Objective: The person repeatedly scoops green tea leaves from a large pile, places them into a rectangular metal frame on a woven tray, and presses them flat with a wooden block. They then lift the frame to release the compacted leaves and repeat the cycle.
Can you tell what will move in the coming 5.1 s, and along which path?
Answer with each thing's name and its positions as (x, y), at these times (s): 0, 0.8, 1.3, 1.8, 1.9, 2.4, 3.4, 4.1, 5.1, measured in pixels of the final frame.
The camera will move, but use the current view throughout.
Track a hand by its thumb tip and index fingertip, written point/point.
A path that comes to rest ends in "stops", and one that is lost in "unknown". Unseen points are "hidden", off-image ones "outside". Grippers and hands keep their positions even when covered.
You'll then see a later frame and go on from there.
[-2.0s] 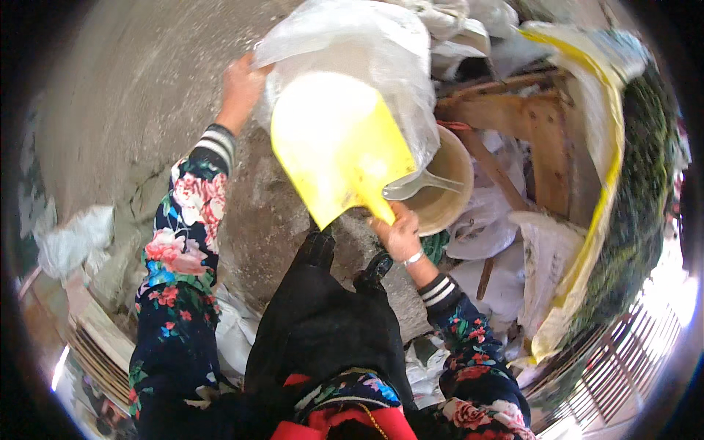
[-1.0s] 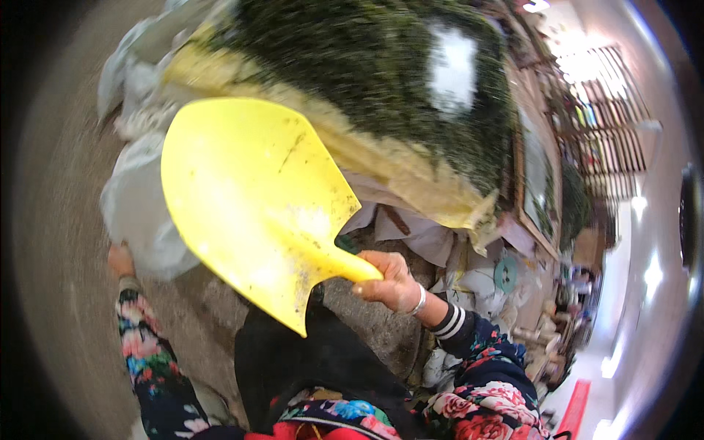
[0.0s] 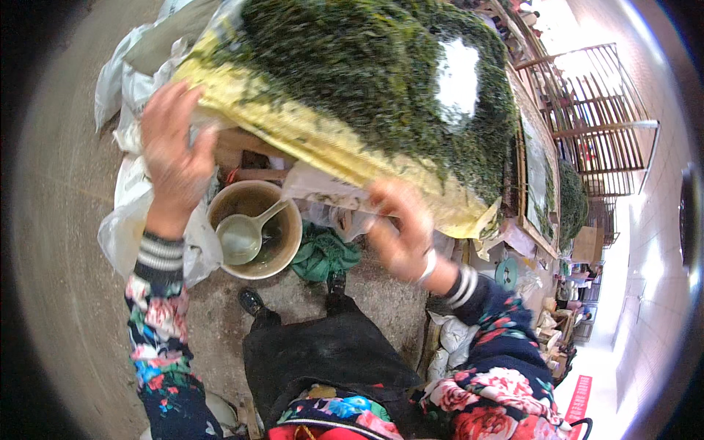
yellow plastic scoop: (177, 246) (205, 221) stops
large pile of green leaves: (385, 88) (398, 93) (396, 104) (399, 101) (391, 102) (400, 108) (389, 112) (411, 108) (387, 118)
left hand: (201, 131)/(192, 97) (264, 104)/(240, 75) (260, 107)/(236, 80) (256, 110)/(233, 82) (253, 111)/(231, 83) (252, 109)/(233, 82) (254, 107)/(233, 81) (255, 104)/(234, 79) (246, 101)/(225, 77)
right hand: (369, 221)/(367, 189) (462, 103)/(451, 77) (464, 107)/(473, 93) (467, 72)/(474, 52) (453, 66)/(462, 46) (466, 130)/(464, 89) (427, 108)/(427, 64) (499, 103)/(491, 76) (488, 90)/(487, 76)

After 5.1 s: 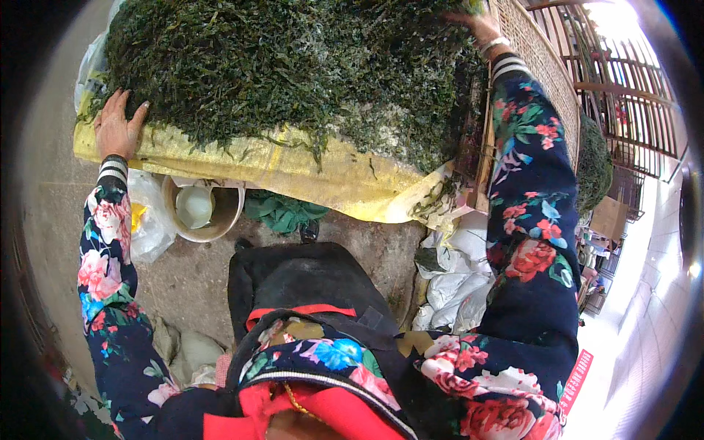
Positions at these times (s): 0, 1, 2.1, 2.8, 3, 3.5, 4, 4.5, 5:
large pile of green leaves: (313, 64) (315, 54) (319, 33) (317, 27) (299, 29) (303, 31) (292, 36) (307, 35) (308, 34)
left hand: (141, 106)/(123, 91) (154, 97)/(135, 84) (148, 108)/(131, 95) stops
right hand: (448, 15)/outside (353, 108)/(404, 99) (388, 92)/(381, 40) outside outside (422, 15)/outside (341, 18)/outside (406, 5)/outside (353, 93)/(343, 58)

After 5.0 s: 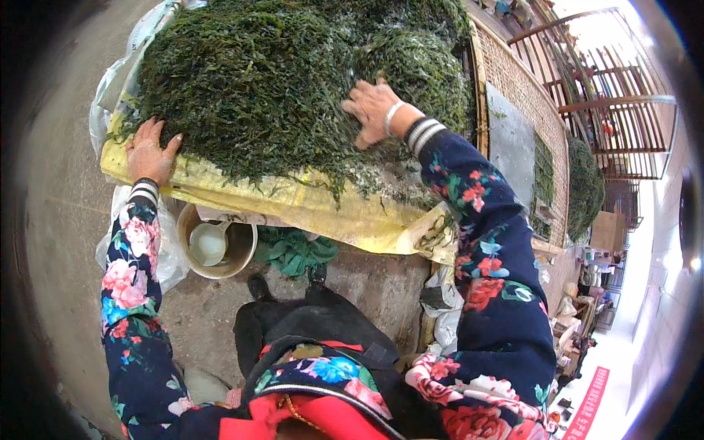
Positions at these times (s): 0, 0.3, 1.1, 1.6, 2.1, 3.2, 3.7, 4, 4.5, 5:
large pile of green leaves: (321, 86) (321, 89) (324, 98) (327, 99) (337, 97) (332, 100) (329, 108) (332, 102) (317, 105) (319, 103)
right hand: (361, 141)/(351, 108) (421, 112)/(397, 94) (405, 123)/(382, 88) (436, 94)/(445, 76) (453, 57)/(453, 59) (429, 107)/(433, 122) (410, 120)/(416, 125) (365, 145)/(382, 155) (371, 115)/(380, 72) (393, 91)/(376, 85)

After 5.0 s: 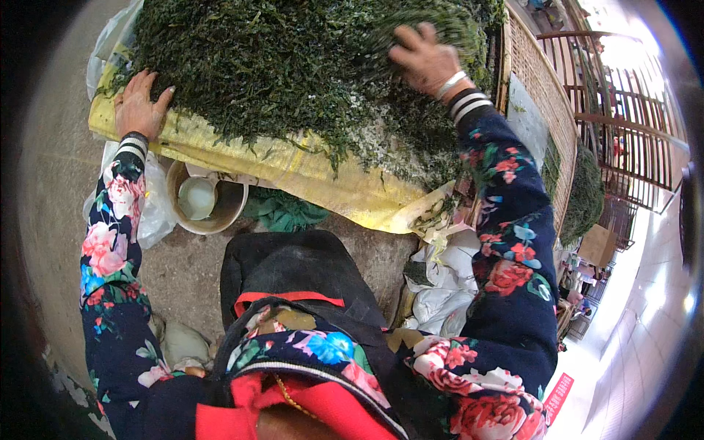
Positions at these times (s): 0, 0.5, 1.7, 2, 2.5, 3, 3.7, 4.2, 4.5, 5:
large pile of green leaves: (330, 64) (331, 73) (351, 49) (346, 46) (334, 56) (339, 60) (349, 63) (340, 69) (343, 80) (335, 82)
right hand: (411, 63)/(394, 53) (420, 36)/(415, 19) (369, 83)/(361, 31) (440, 62)/(436, 29) (380, 47)/(373, 7) (423, 76)/(404, 52) (425, 163)/(402, 128) (458, 97)/(438, 78) (477, 61)/(492, 39) (429, 116)/(441, 122)

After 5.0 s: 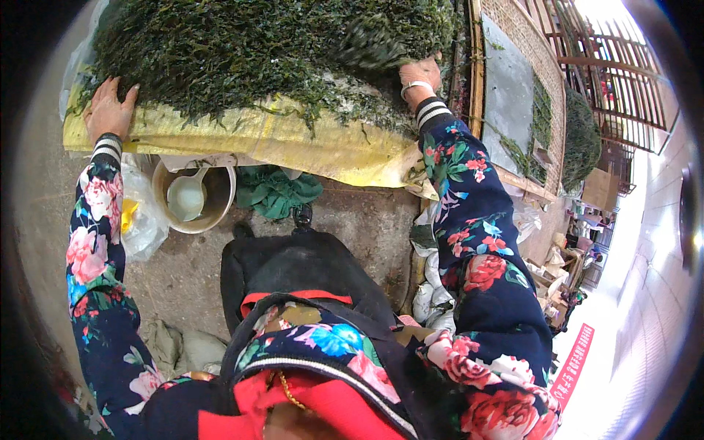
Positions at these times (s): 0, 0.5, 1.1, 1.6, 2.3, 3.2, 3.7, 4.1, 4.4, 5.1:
large pile of green leaves: (303, 46) (304, 49) (307, 13) (294, 16) (304, 27) (319, 26) (384, 46) outside outside outside
left hand: (132, 88)/(113, 78) (133, 92)/(115, 80) (134, 98)/(115, 88) (130, 106)/(112, 95) (120, 116)/(102, 104) (116, 119)/(101, 107) (323, 89)/(345, 31) outside outside outside
right hand: (404, 64)/(418, 68) (330, 97)/(394, 87) (330, 93)/(348, 77) outside outside (403, 89)/(402, 44) (496, 96)/(504, 78) (503, 73)/(512, 55) (502, 47)/(513, 31) (503, 69)/(515, 51)

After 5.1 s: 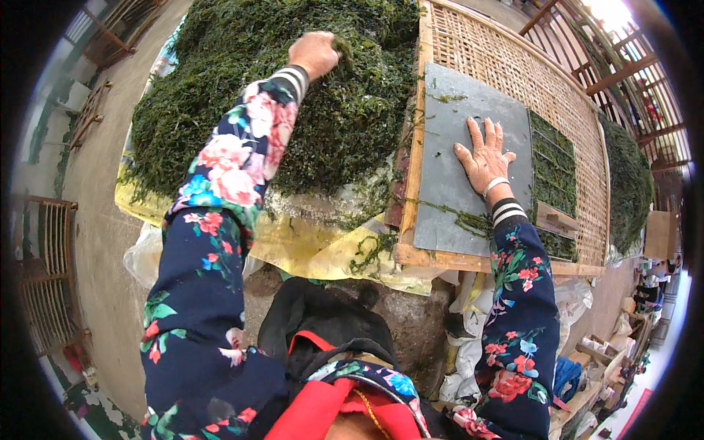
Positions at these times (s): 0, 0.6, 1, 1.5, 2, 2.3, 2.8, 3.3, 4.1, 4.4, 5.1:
large pile of green leaves: (303, 110) (472, 245) stops
handful of green leaves: (339, 49) (298, 49) (353, 93) (410, 150) (550, 250) (552, 259) (545, 266) (543, 271) (549, 276) (543, 278) (527, 281)
right hand: (455, 148)/(470, 122) (443, 145)/(460, 121) (441, 149)/(460, 124) (513, 175)/(516, 152) (553, 253)/(553, 242) (568, 259)/(572, 252) (543, 282)/(548, 271) (547, 288)/(552, 274) (555, 297)/(560, 282) (550, 300)/(558, 286) (530, 299)/(535, 286)

